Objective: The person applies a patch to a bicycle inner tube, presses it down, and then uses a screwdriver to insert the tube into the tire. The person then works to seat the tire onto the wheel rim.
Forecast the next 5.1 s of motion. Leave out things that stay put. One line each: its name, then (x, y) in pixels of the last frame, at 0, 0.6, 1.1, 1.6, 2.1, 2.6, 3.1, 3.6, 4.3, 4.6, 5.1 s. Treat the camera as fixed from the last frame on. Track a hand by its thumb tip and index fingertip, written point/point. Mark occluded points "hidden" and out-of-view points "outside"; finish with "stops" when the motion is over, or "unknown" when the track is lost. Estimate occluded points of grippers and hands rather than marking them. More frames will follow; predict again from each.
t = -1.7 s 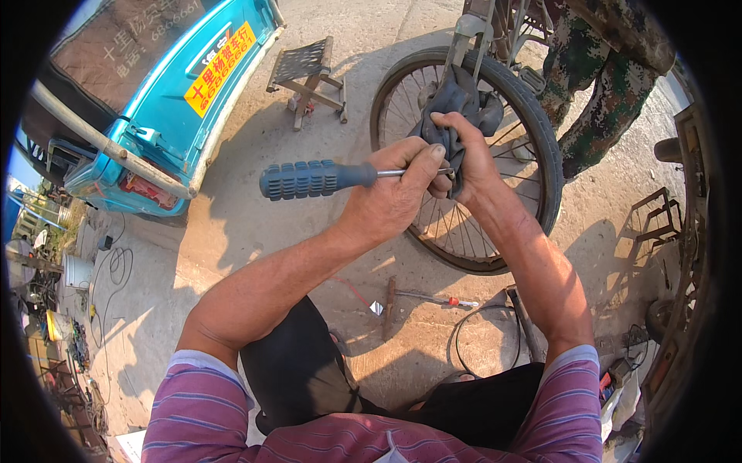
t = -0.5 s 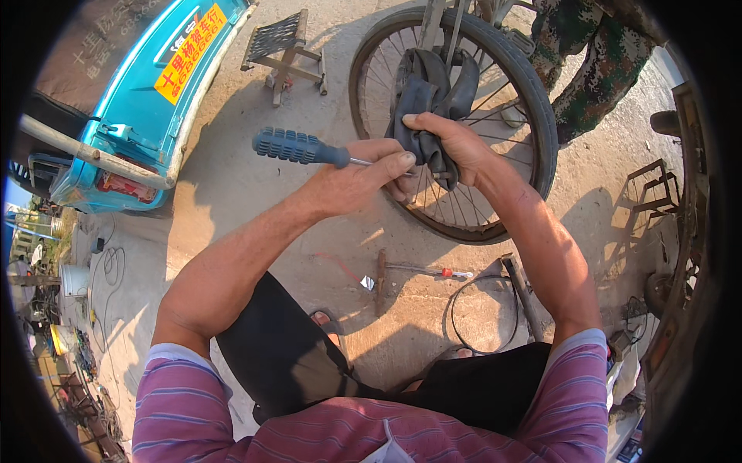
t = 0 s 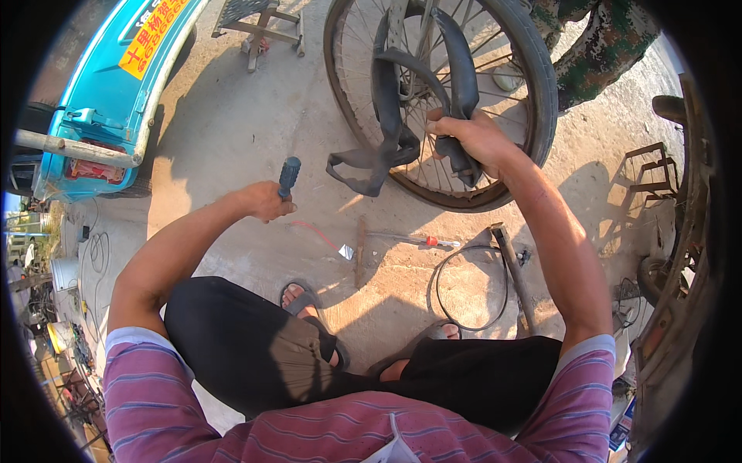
blue-handled screwdriver: (286, 185) (339, 236) stops
black rubber inner tube: (423, 98) (462, 154) (475, 173) (469, 197) (419, 195) (458, 222) (457, 211) (460, 196) (489, 206) (486, 178) (469, 197)
left hand: (295, 211)/(282, 216) (362, 202)/(358, 188) (398, 176)/(394, 166) (369, 82)/(372, 90) outside (451, 242)/(465, 224) (442, 230)/(447, 224) (428, 201)/(436, 186) (453, 225)/(459, 219) (450, 199)/(451, 188) (452, 223)/(457, 196)
right hand: (436, 124)/(433, 120) (483, 179)/(496, 179) (518, 173)/(525, 164) (602, 166)/(591, 160) (521, 208)/(519, 204) (497, 210)/(491, 192) (478, 143)/(466, 149) (560, 128)/(533, 138) (527, 142)/(523, 138) (542, 128)/(556, 122) (486, 218)/(468, 181)

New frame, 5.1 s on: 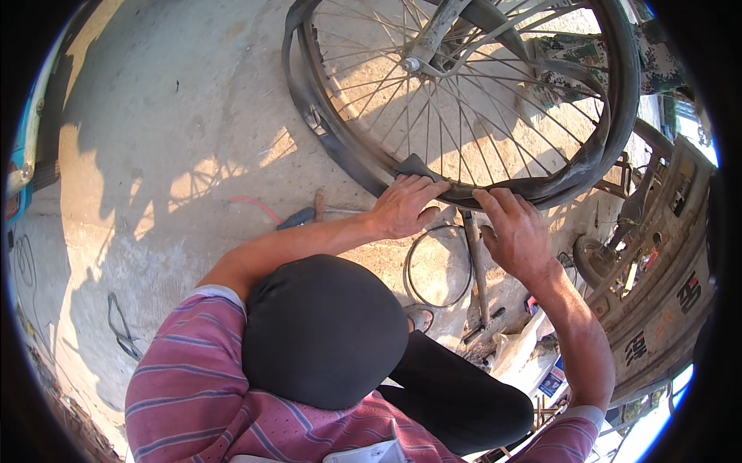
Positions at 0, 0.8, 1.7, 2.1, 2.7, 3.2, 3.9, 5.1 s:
black rubber inner tube: (466, 194) (463, 191) (459, 192) (460, 191) (514, 178) (527, 176) (530, 189) (531, 203)
spoked wheel with tire: (454, 67) (457, 65) (457, 65) (458, 65) (460, 68) (463, 72) (468, 85) (468, 93)
left hand: (435, 212)/(445, 183) (436, 210)/(447, 181) (440, 202)/(446, 178) (440, 208)/(447, 184) (440, 211)/(447, 202) (435, 217)/(448, 209) (425, 218)/(439, 216) (415, 211)/(423, 207)
right hand: (486, 227)/(479, 188) (492, 203)/(476, 172) (485, 205)/(480, 192) (487, 206)/(476, 192) (484, 211)/(477, 205) (473, 218)/(471, 209) (475, 225)/(478, 225) (471, 228)/(470, 219)

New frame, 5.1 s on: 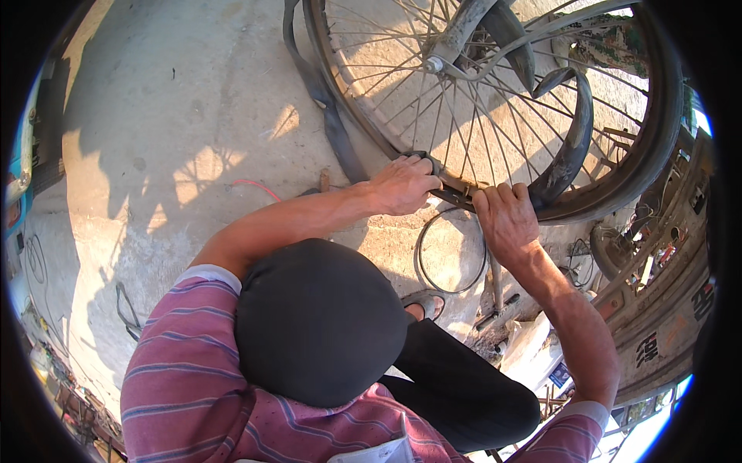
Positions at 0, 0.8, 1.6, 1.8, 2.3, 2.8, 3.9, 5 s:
black rubber inner tube: (550, 189) (555, 187) (526, 196) (524, 195) (515, 193) (517, 188) (527, 184) (529, 198)
spoked wheel with tire: (481, 67) (481, 69) (477, 73) (476, 73) (470, 72) (468, 70) (471, 65) (476, 87)
left hand: (426, 194)/(435, 188) (420, 194)/(431, 188) (453, 225)/(468, 193) (447, 233)/(461, 202) (445, 244)/(465, 200) (451, 240)/(466, 196) (439, 201)/(447, 187) (465, 177)/(465, 177)
right hand: (485, 214)/(484, 204) (483, 220)/(479, 208) (664, 173)/(615, 128) (665, 170)/(611, 123) (665, 163)/(612, 119) (658, 150)/(608, 111) (502, 213)/(494, 209) (473, 198)/(470, 193)

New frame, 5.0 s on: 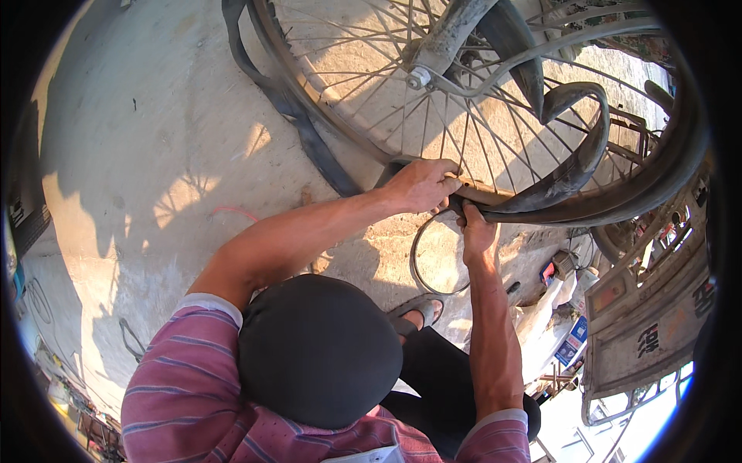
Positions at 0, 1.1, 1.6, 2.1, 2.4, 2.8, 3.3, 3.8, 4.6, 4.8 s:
black rubber inner tube: (527, 199) (529, 203) (529, 201) (532, 199) (532, 200) (533, 204) (535, 209) (533, 214) (537, 208) (538, 206)
spoked wheel with tire: (464, 79) (444, 77) (445, 80) (455, 97) (460, 107) (464, 115) (464, 122) (456, 125) (446, 111) (446, 111)
left hand: (457, 182)/(457, 180) (460, 175)/(452, 176) (459, 174)/(451, 176) (454, 176)/(447, 180) (452, 179)/(446, 178) (450, 189)/(442, 184) (447, 187)/(442, 178) (443, 191)/(442, 184) (451, 180)/(447, 180) (452, 177)/(449, 178)

